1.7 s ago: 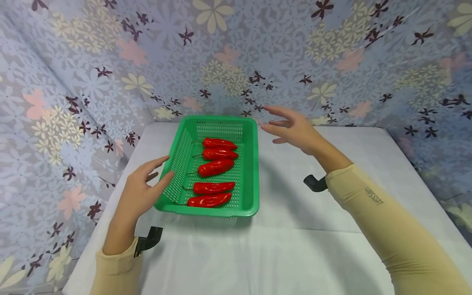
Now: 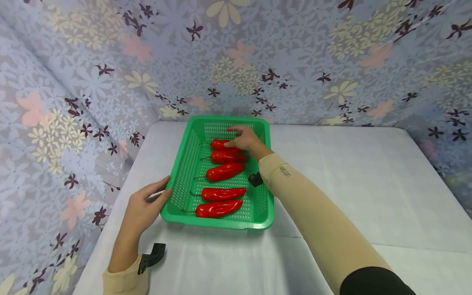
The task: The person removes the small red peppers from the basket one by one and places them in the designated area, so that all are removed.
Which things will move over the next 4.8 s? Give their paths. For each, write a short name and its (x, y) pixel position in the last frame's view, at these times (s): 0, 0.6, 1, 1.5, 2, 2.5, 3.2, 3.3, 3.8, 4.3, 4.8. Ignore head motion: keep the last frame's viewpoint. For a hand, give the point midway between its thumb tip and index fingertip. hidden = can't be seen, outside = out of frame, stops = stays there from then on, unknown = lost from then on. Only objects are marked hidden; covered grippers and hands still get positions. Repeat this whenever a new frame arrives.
red chili pepper: (225, 145) (225, 145) (226, 147) (225, 148) (222, 142) (233, 123) (310, 119) (315, 123) (317, 157) (317, 161) (327, 164)
right hand: (232, 137) (232, 139) (233, 143) (231, 147) (230, 141) (241, 125) (313, 118) (318, 121) (320, 156) (320, 159) (325, 132)

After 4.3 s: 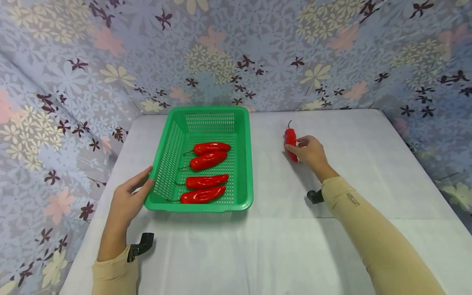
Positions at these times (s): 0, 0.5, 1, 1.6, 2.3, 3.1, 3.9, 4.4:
red chili pepper: (211, 148) (211, 148) (211, 148) (211, 148) (211, 148) (211, 148) (211, 148) (207, 157)
right hand: (299, 144) (300, 116) (280, 114) (249, 112) (216, 114) (202, 126) (211, 142) (208, 151)

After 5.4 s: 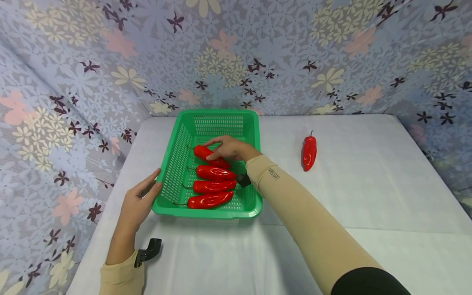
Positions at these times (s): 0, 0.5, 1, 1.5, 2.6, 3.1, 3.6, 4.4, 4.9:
red chili pepper: (211, 157) (210, 150) (219, 127) (283, 119) (326, 153) stops
right hand: (211, 153) (211, 143) (223, 118) (285, 108) (331, 145) (336, 145) (341, 117) (286, 109) (248, 114)

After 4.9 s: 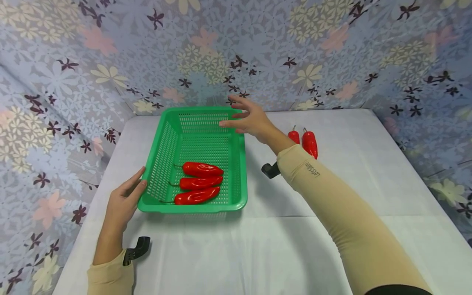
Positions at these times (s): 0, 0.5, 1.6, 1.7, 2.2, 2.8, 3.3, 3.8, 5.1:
red chili pepper: (201, 170) (201, 170) (201, 170) (200, 169) (198, 174) (195, 166) (203, 141) (259, 124) (325, 150)
right hand: (231, 110) (211, 136) (200, 165) (201, 166) (200, 171) (200, 164) (211, 136) (267, 120) (331, 146)

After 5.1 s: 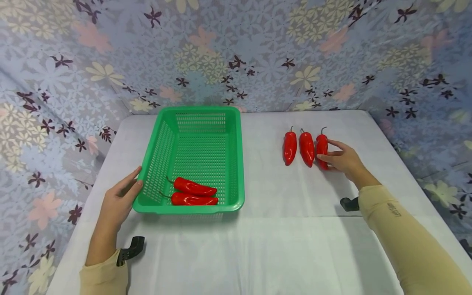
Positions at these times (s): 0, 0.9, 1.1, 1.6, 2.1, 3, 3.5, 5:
red chili pepper: (194, 188) (194, 188) (194, 188) (194, 188) (194, 188) (190, 184) (187, 170) (272, 147)
right hand: (328, 147) (299, 110) (280, 108) (216, 130) (195, 166) (197, 183) (195, 172) (278, 152)

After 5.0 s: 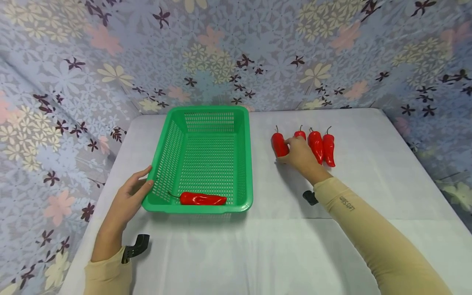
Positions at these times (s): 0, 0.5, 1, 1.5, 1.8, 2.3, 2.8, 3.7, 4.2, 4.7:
red chili pepper: (202, 199) (202, 199) (202, 199) (202, 199) (202, 199) (202, 199) (200, 197) (196, 166) (228, 135) (325, 127)
right hand: (286, 152) (283, 135) (264, 126) (215, 152) (202, 171) (199, 185) (203, 193) (203, 164) (239, 135) (332, 122)

